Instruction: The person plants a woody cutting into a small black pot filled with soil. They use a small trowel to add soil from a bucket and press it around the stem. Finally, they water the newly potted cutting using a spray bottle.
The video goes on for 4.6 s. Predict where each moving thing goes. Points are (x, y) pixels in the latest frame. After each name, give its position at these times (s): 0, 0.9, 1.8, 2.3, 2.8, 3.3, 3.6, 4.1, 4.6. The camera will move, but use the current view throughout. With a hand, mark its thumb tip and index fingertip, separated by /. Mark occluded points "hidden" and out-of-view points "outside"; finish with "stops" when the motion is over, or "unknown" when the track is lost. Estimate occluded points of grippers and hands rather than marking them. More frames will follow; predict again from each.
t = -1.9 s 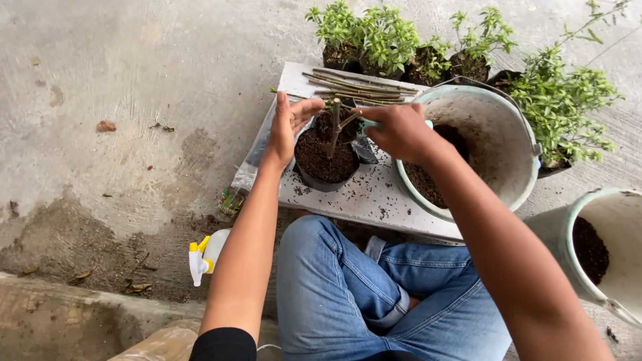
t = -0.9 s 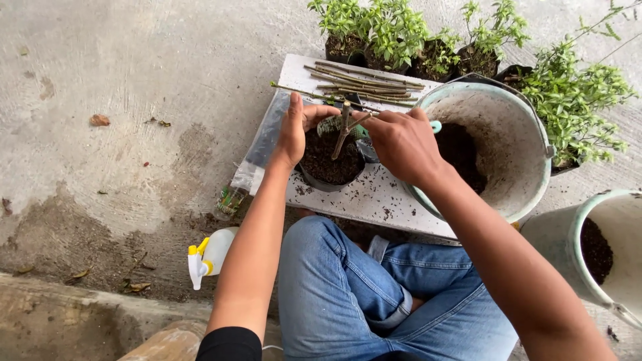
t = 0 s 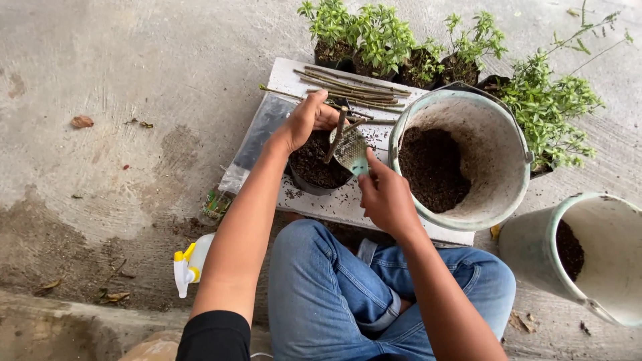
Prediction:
small mint-green trowel: (359, 167) (374, 132) (330, 138) (328, 142) (327, 147) (339, 113) (419, 125) (311, 164) (313, 165)
left hand: (327, 89)/(352, 123) (260, 77)/(324, 92) (279, 85)/(334, 116) (274, 86)/(332, 117) (272, 93)/(332, 120) (268, 99)/(323, 112) (243, 126)/(299, 115) (230, 150)/(279, 126) (233, 154)/(280, 127)
right hand: (361, 181)/(365, 155) (385, 143)/(373, 118) (355, 137)/(346, 139) (348, 137)/(346, 140) (343, 138)/(343, 135) (358, 113)/(346, 109) (437, 133)/(425, 112) (329, 190)/(314, 164) (328, 189)/(314, 168)

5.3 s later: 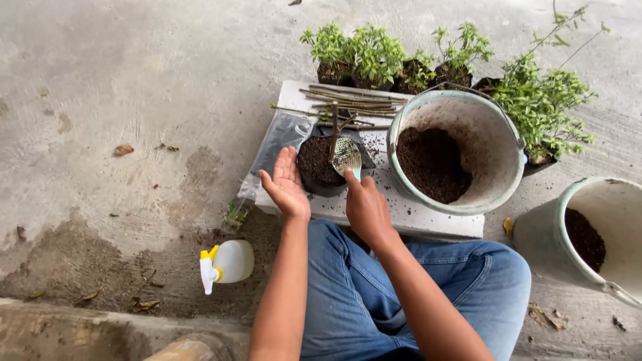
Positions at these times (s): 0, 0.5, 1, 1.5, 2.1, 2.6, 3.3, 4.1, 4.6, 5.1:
small mint-green trowel: (351, 166) (351, 164) (357, 162) (472, 162) (453, 168) (465, 178) stops
white spray bottle with yellow nozzle: (229, 263) (229, 263) (229, 263) (229, 263) (229, 263) (229, 263) (228, 266) (393, 252) (277, 227) (273, 220)
left hand: (257, 168)/(286, 143) (257, 170)/(284, 146) (274, 180)/(282, 165) (369, 196)/(355, 179) (364, 204)/(363, 199) (235, 277)/(204, 295) (214, 249)/(212, 245) (354, 253)/(348, 222) (247, 217)/(269, 208) (246, 204)/(264, 202)
right hand: (354, 188)/(349, 167) (357, 184)/(349, 166) (362, 180)/(356, 165) (467, 180)/(466, 159) (461, 186)/(453, 168) (489, 227)/(495, 205) (402, 280)/(395, 253) (388, 231)/(393, 209) (284, 190)/(293, 183) (280, 175)/(292, 169)

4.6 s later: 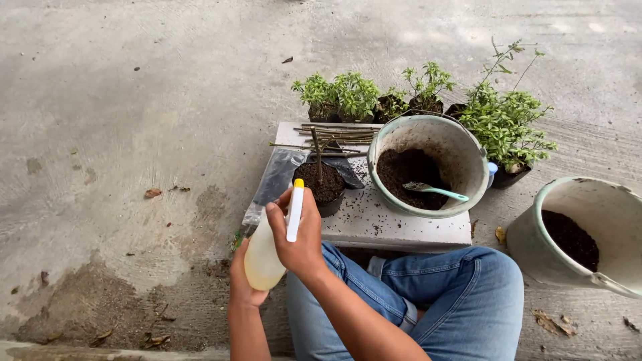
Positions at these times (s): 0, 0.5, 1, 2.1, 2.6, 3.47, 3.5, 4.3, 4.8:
white spray bottle with yellow nozzle: (271, 247) (268, 243) (268, 249) (253, 267) (286, 267) (279, 235) (279, 234) (278, 237) (275, 247)
left hand: (244, 243)/(264, 234) (244, 232)/(260, 230) (244, 240)/(258, 244) (221, 264)/(244, 260) (248, 265)/(266, 259) (247, 232)/(264, 225) (248, 232)/(265, 225) (250, 232)/(268, 224) (249, 242)/(266, 237)
right hand: (271, 208)/(279, 202) (269, 198)/(279, 192) (280, 202)/(286, 199) (271, 216)/(274, 215) (319, 217)/(315, 215) (284, 176)/(291, 169) (285, 176)/(291, 171) (275, 183)/(287, 176) (278, 193)/(287, 189)

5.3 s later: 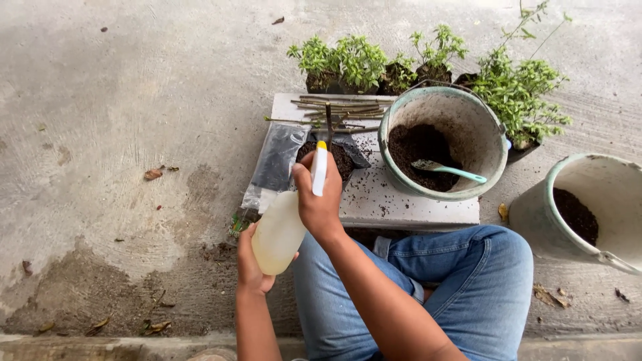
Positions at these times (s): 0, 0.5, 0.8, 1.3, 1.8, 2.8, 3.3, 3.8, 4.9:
white spray bottle with yellow nozzle: (282, 227) (280, 233) (278, 236) (276, 241) (271, 241) (257, 261) (273, 268) (288, 267) (284, 269)
left hand: (254, 220)/(269, 214) (250, 233)/(272, 224) (246, 235)/(267, 228) (245, 239)/(269, 234) (239, 238)/(259, 235) (226, 263)/(247, 256) (235, 266)/(256, 259) (249, 269)/(266, 260) (244, 268)/(261, 260)
right hand: (295, 166)/(300, 165) (298, 182)/(300, 177) (301, 182)/(301, 180) (303, 190)/(302, 188) (306, 190)/(302, 191) (275, 203)/(275, 201) (300, 214)/(298, 208) (319, 211)/(314, 209) (315, 217)/(313, 214)

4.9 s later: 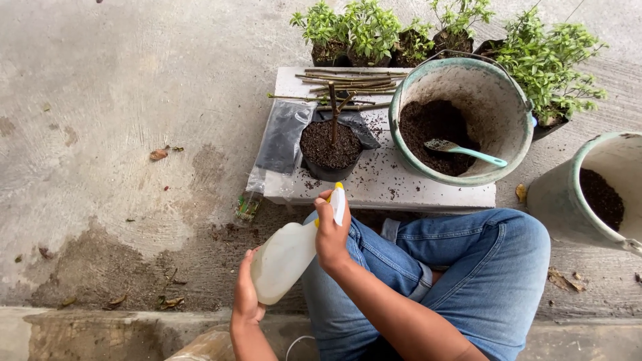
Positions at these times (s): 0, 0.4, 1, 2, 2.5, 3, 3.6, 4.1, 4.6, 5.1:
white spray bottle with yellow nozzle: (288, 257) (286, 251) (267, 244) (274, 266) (274, 262) (266, 255) (263, 248) (256, 242) (290, 252) (295, 251)
left hand: (248, 256)/(266, 246) (247, 253)/(266, 245) (235, 250)/(257, 240) (241, 267)/(260, 255) (240, 263)/(259, 249) (233, 255)/(253, 242) (228, 243)/(250, 237) (221, 240)/(243, 234) (247, 251)/(263, 240) (255, 255)/(270, 243)
right hand: (319, 204)/(316, 202) (312, 196)/(310, 192) (283, 180)/(281, 181) (293, 206)/(291, 201) (291, 203)/(290, 197) (283, 201)/(284, 195) (286, 200)/(290, 195) (276, 188)/(279, 192) (330, 203)/(325, 200) (327, 192)/(321, 191)

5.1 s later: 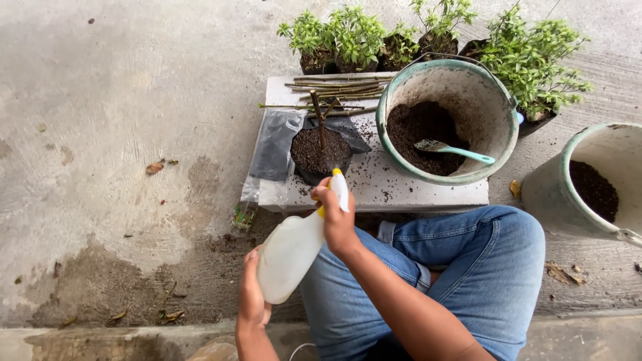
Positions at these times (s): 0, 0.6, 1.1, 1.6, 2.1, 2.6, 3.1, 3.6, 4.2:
white spray bottle with yellow nozzle: (292, 252) (262, 248) (265, 261) (282, 258) (277, 255) (274, 256) (293, 253) (266, 249) (287, 252)
left hand: (252, 257)/(268, 244) (228, 256)/(250, 245) (232, 262)/(248, 251) (244, 259)/(261, 247) (241, 259)/(260, 249) (239, 260)/(258, 249) (256, 256)/(272, 244) (236, 256)/(257, 245) (254, 256)/(271, 241)
right hand: (321, 193)/(315, 192) (274, 186)/(273, 188) (280, 204)/(279, 201) (308, 205)/(305, 200) (299, 198)/(295, 196) (293, 197)/(289, 196) (318, 194)/(313, 193) (274, 186)/(275, 188) (305, 191)/(303, 192)

